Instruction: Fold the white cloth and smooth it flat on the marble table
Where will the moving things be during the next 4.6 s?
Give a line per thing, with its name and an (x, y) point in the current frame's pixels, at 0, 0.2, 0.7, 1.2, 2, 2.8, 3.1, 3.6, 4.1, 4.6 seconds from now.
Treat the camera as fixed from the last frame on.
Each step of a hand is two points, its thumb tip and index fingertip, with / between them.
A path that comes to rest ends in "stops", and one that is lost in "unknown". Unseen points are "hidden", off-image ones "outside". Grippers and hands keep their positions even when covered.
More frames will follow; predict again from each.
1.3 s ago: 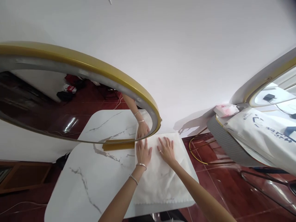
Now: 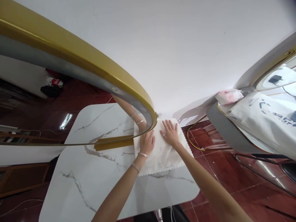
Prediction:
white cloth with scalloped edges: (159, 148) (160, 154) (160, 141) (164, 159) (155, 166) (133, 178) (115, 181) (113, 180) (100, 181) (87, 187)
right hand: (161, 131)/(162, 122) (168, 153)/(170, 141) (166, 136)/(167, 127) (169, 169)/(172, 154) (162, 176)/(164, 161) (142, 188)/(143, 171) (123, 192)/(124, 175) (124, 190)/(129, 172) (108, 196)/(110, 178) (103, 178)/(100, 168)

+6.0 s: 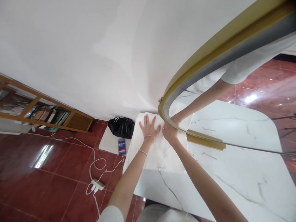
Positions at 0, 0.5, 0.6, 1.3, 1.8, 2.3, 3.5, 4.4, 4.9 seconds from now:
white cloth with scalloped edges: (157, 143) (153, 150) (153, 158) (151, 147) (157, 171) (199, 178) (192, 173) outside hidden
left hand: (159, 126)/(155, 117) (145, 148)/(141, 138) (144, 158)/(140, 147) (142, 149)/(136, 139) (146, 175)/(141, 164) (188, 174)/(185, 160) (176, 172)/(172, 159) outside unknown
right hand: (164, 125)/(165, 119) (152, 136)/(152, 127) (153, 147)/(151, 138) (148, 147)/(148, 136) (154, 195)/(151, 177) (186, 190)/(191, 178) (183, 191)/(183, 174) (275, 220)/(257, 196) unknown

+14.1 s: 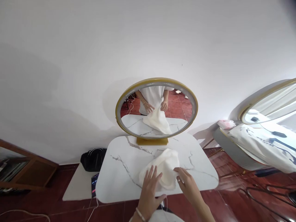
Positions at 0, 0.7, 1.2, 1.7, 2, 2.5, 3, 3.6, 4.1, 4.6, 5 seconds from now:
white cloth with scalloped edges: (163, 169) (162, 174) (159, 172) (163, 172) (169, 166) (191, 152) (217, 179) (190, 165) (188, 164) (184, 153) (186, 158)
left hand: (161, 191)/(162, 174) (140, 176)/(141, 177) (136, 174)/(134, 177) (134, 171)/(134, 173) (138, 162)/(138, 164) (151, 151)/(150, 153) (170, 162)/(169, 167) (170, 150)/(169, 143) (177, 147)/(172, 140) (179, 140)/(178, 135) (184, 150)/(181, 143)
right hand: (179, 176)/(172, 172) (184, 174)/(186, 175) (183, 166)/(186, 169) (187, 161)/(186, 163) (193, 151)/(194, 153) (226, 149)/(227, 150) unknown

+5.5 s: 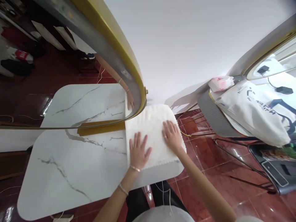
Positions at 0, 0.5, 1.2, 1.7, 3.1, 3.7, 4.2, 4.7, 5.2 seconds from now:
white cloth with scalloped edges: (153, 136) (153, 128) (151, 151) (138, 153) (96, 164) (99, 163) (60, 174) (59, 174) (74, 159)
left hand: (150, 147)/(147, 136) (151, 139)/(148, 128) (145, 166)/(143, 153) (117, 149)/(113, 144) (117, 141)/(117, 129) (129, 140)/(127, 127) (95, 145)/(94, 132) (81, 145)/(83, 135) (75, 139)/(71, 129)
right hand: (164, 132)/(164, 123) (161, 128)/(164, 117) (158, 161)/(162, 147) unknown

